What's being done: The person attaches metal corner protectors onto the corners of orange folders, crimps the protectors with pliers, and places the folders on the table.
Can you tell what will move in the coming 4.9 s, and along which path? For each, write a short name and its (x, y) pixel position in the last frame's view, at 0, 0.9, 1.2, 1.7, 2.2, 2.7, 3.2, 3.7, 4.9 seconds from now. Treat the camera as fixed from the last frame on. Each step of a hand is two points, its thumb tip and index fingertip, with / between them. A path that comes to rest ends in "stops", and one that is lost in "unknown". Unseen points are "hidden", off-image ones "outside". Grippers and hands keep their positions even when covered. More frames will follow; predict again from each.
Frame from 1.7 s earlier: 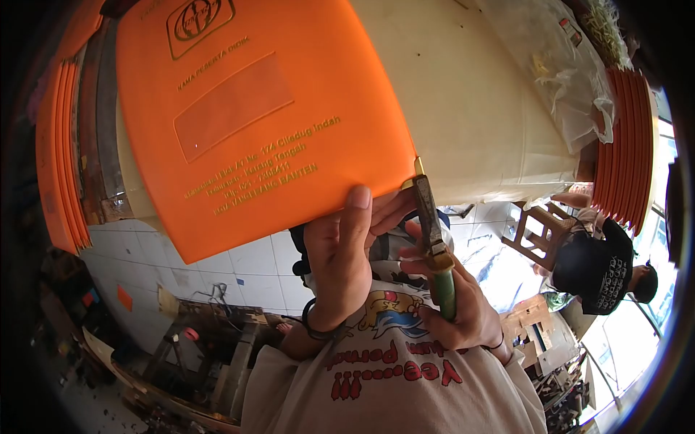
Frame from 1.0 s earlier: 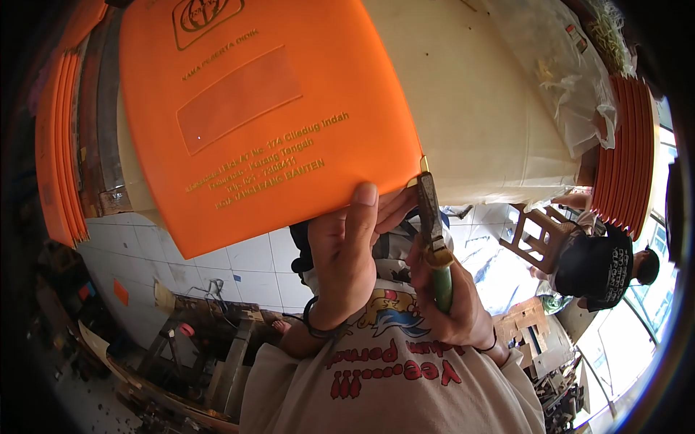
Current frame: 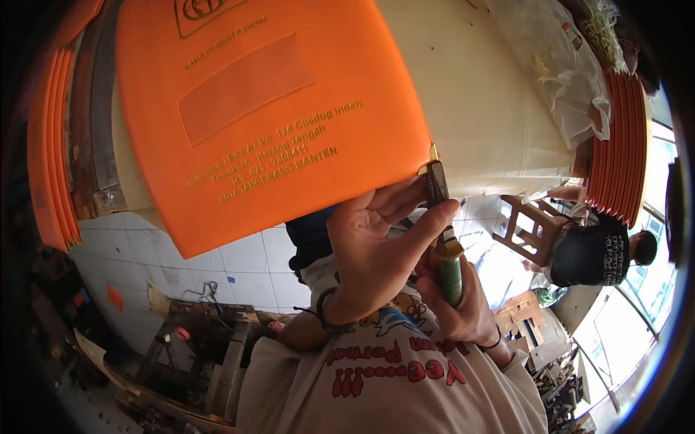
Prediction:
left hand: (445, 214)/(424, 159) (439, 215)/(420, 161) (438, 216)/(420, 162) (439, 222)/(422, 162) (437, 213)/(420, 160) (437, 213)/(419, 162) (436, 216)/(419, 162) (430, 204)/(419, 163) (430, 205)/(416, 163)
right hand: (422, 285)/(427, 259) (427, 291)/(420, 273) (421, 294)/(413, 274) (426, 306)/(414, 272) (418, 290)/(421, 268) (417, 292)/(417, 267) (419, 301)/(408, 274) (408, 292)/(418, 272) (420, 293)/(428, 287)

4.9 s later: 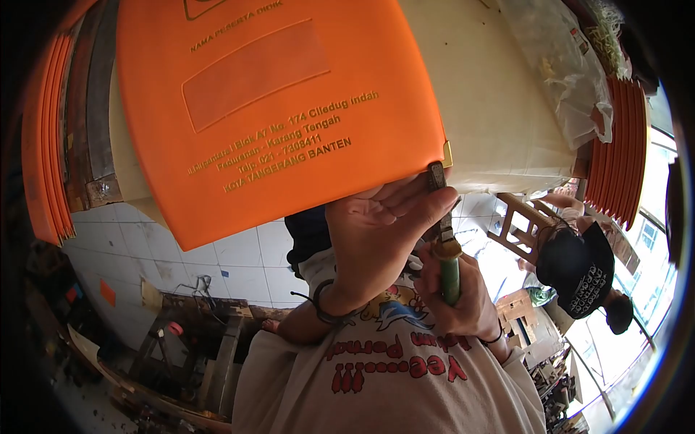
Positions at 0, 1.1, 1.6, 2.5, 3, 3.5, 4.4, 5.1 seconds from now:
orange folder with gold lettering: (273, 100) (278, 97) (277, 97) (270, 95) (270, 95) (267, 94) (269, 89) (255, 62)
gold metal corner protector: (446, 156) (438, 155) (437, 155) (439, 155) (439, 155) (439, 154) (437, 152) (432, 158)
left hand: (442, 199)/(429, 156) (443, 200)/(426, 153) (439, 198)/(425, 155) (441, 195)/(437, 154) (437, 188)/(442, 167) (440, 185)/(441, 163) (450, 190)/(447, 153) (445, 183)/(444, 166)
right hand: (426, 288)/(434, 283) (431, 293)/(421, 271) (433, 287)/(425, 268) (429, 295)/(423, 269) (428, 292)/(425, 263) (416, 287)/(427, 258) (425, 298)/(420, 262) (425, 282)/(430, 271)

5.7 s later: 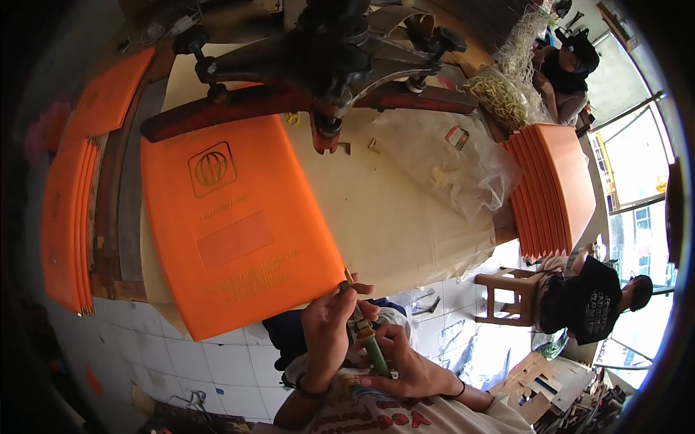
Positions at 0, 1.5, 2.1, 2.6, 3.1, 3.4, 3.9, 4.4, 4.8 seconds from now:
orange folder with gold lettering: (233, 215) (237, 230) (240, 236) (242, 245) (240, 244) (239, 241) (242, 246) stops
green-handled pliers: (364, 329) (370, 327) (372, 324) (369, 326) (378, 321) stops
gold metal corner protector: (347, 278) (351, 272) (354, 270) stops
left hand: (349, 291)/(354, 277) (358, 293)/(352, 268) (358, 291)/(355, 268) (358, 295)/(354, 269) (359, 294)/(356, 268) (357, 290)/(357, 268) (358, 290)/(357, 269) (364, 296)/(354, 264) (366, 295)/(354, 263)
right hand: (364, 380)/(374, 336) (367, 377)/(358, 354) (367, 369)/(363, 349) (367, 370)/(358, 348) (379, 370)/(365, 344) (374, 363)/(371, 338) (367, 361)/(370, 340) (373, 365)/(371, 337) (382, 363)/(366, 343)

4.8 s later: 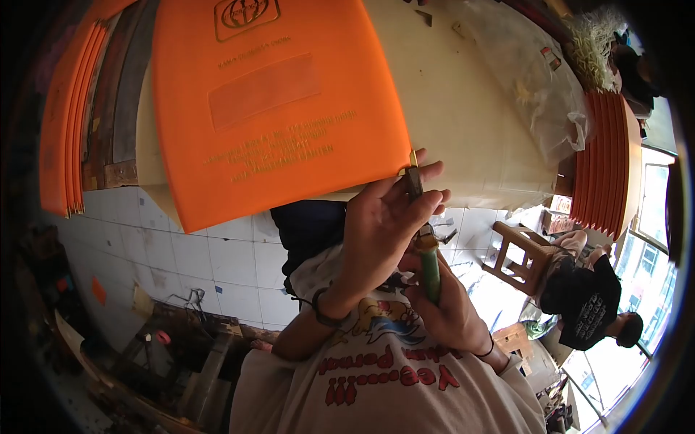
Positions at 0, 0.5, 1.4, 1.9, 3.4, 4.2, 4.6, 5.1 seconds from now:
left hand: (431, 196)/(417, 152) (429, 188)/(424, 157) (431, 192)/(422, 157) (429, 190)/(425, 161) (422, 195)/(419, 160) (421, 196)/(417, 164) (420, 202)/(415, 165) (413, 192)/(413, 166)
right hand: (417, 292)/(405, 262) (415, 289)/(410, 265) (410, 283)/(413, 258) (407, 288)/(406, 271) (400, 296)/(396, 271) (396, 300)/(391, 266) (394, 303)/(391, 259) (395, 292)/(398, 273)

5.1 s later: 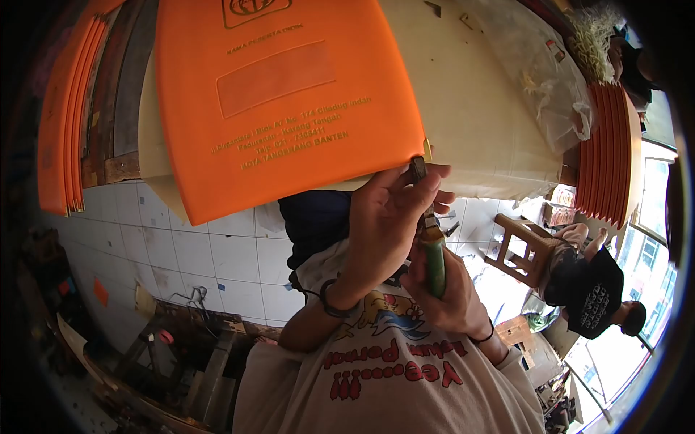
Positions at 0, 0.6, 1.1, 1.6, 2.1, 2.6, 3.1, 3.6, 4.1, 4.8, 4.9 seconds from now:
orange folder with gold lettering: (285, 94) (285, 91) (282, 89) (195, 115) (175, 145) (172, 147) (172, 148) (175, 144) (175, 143) (181, 138) (181, 138)
green-handled pliers: (431, 229) (430, 229) (450, 251) (464, 249) (319, 277) (310, 267) (312, 265) (309, 267) stops
gold metal corner protector: (427, 152) (428, 151) (425, 154) (235, 248) (230, 245) (254, 226) stops
left hand: (429, 179)/(428, 153) (434, 183)/(431, 156) (395, 153)/(420, 150) (212, 247)/(247, 228) (253, 269)/(233, 222) (252, 264)/(234, 222) (245, 264)/(235, 222) (243, 261)/(239, 222) stops
right hand: (410, 281)/(413, 263) (408, 294)/(401, 255) (444, 307)/(431, 267) (461, 302)/(448, 288) (349, 327)/(307, 299) (344, 312)/(300, 288) (344, 305)/(311, 296) (332, 306)/(311, 284) (330, 314)/(308, 288) (338, 318)/(304, 288) (337, 319)/(303, 288)

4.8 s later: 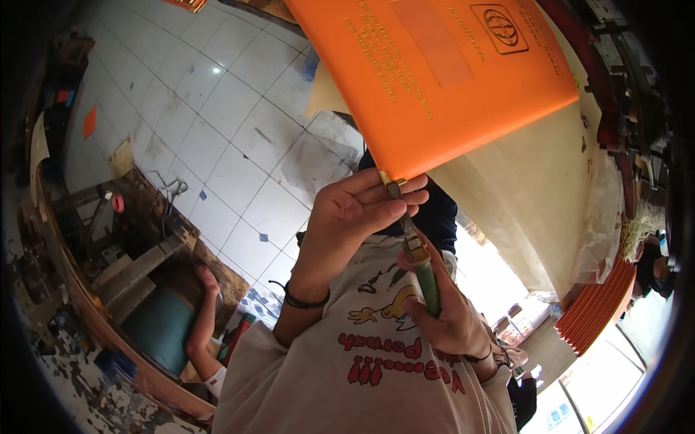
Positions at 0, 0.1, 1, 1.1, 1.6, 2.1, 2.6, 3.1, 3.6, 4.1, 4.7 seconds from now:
green-handled pliers: (414, 247) (413, 248) (413, 245) (413, 245) (418, 245) (419, 244) (422, 247) (426, 246) stops
left hand: (398, 204)/(405, 166) (398, 202)/(404, 167) (399, 196)/(406, 169) (399, 193)/(406, 167) (403, 200)/(408, 166) (406, 197)/(410, 167) (408, 196)/(410, 165) (416, 205)/(413, 168) (416, 194)/(415, 167) (420, 201)/(416, 171) (415, 202)/(411, 167)
right hand: (410, 304)/(403, 262) (409, 305)/(401, 261) (394, 290)/(406, 266) (398, 291)/(403, 264) (409, 293)/(400, 263) (414, 286)/(409, 264) (412, 291)/(403, 265) (415, 298)/(405, 266) (420, 286)/(418, 270) (414, 300)/(405, 265) (417, 296)/(411, 268)

